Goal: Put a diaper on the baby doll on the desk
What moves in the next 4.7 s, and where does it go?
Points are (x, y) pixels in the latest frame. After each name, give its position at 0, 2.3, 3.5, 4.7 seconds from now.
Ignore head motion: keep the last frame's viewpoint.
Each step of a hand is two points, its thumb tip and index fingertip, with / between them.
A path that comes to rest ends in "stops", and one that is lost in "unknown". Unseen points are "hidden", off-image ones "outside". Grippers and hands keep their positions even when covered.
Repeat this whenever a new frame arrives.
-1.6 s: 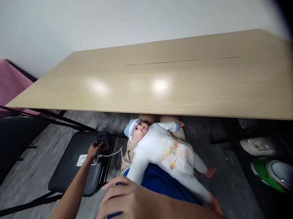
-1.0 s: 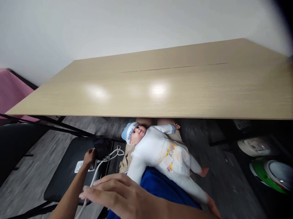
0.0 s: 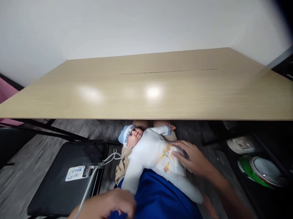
baby doll in white outfit: (152, 152) (148, 156) (150, 157) (177, 177)
white disposable diaper: (172, 159) (171, 133) (167, 138) hidden
left hand: outside (190, 175)/(188, 160) (191, 188)/(190, 170) (136, 189)/(117, 174)
right hand: (175, 151)/(171, 145) (176, 146)/(176, 139) (172, 129)/(172, 131) (202, 147)/(203, 134)

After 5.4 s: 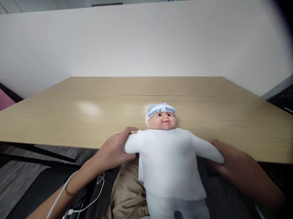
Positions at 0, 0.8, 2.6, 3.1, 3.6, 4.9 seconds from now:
baby doll in white outfit: (170, 170) (159, 122) (156, 91) stops
left hand: (133, 153)/(139, 132) (138, 112)/(130, 110) unknown
right hand: (204, 155)/(202, 149) (179, 114)/(181, 113) (177, 125)/(177, 115) outside outside outside

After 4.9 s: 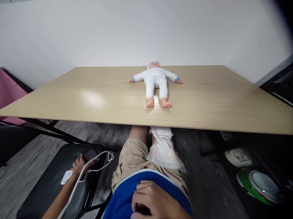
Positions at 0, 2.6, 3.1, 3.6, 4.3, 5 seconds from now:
white disposable diaper: (164, 150) (164, 150) (164, 150) (164, 150) (164, 150) (167, 164)
right hand: outside/(136, 214) (132, 218)/(135, 213) (132, 217)/(136, 212) (134, 212)/(138, 209) (181, 150)/(185, 155) (172, 151)/(170, 150)

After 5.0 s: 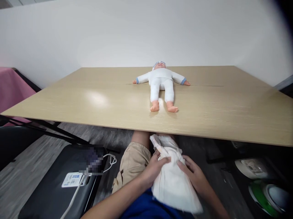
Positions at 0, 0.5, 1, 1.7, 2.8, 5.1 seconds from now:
baby doll in white outfit: (161, 78) (161, 78) (161, 78) (161, 78) (160, 79) (156, 74)
white disposable diaper: (172, 173) (175, 168) (167, 144) (166, 128) (162, 124) (158, 96)
left hand: (172, 160)/(169, 152) (172, 174)/(169, 152) (164, 143)/(163, 136) (149, 120)/(152, 117) (160, 104)/(172, 101) (151, 97)/(158, 92)
right hand: (179, 162)/(176, 159) (186, 183)/(186, 168) (175, 151)/(183, 144) (161, 127)/(159, 116) (161, 125)/(156, 114) unknown

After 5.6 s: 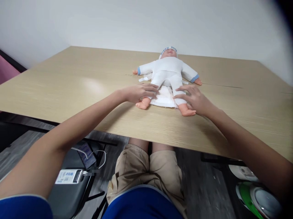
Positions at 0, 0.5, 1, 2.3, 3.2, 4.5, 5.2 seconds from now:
white disposable diaper: (164, 97) (164, 97) (165, 96) (167, 84) (165, 94) (164, 84) (164, 89)
left hand: (143, 101)/(158, 101) (145, 97)/(158, 99) (155, 109)/(158, 97) (161, 69)/(159, 74) (182, 85)/(180, 78) (149, 81)/(148, 77) (160, 67)/(154, 77)
right hand: (186, 100)/(175, 99) (179, 101)/(175, 99) (176, 102)/(171, 97) unknown

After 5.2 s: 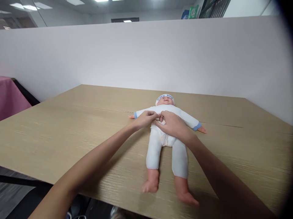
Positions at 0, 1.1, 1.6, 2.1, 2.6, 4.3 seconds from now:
left hand: (159, 113)/(155, 121) (165, 149)/(159, 148) (164, 142)/(160, 142) (163, 141)/(157, 136) (163, 139)/(159, 137) (149, 117)/(148, 110)
right hand: (155, 119)/(162, 122) (174, 146)/(177, 149) (169, 148)/(170, 145) (170, 145)/(174, 143) (175, 143)/(176, 144) (182, 119)/(185, 115)

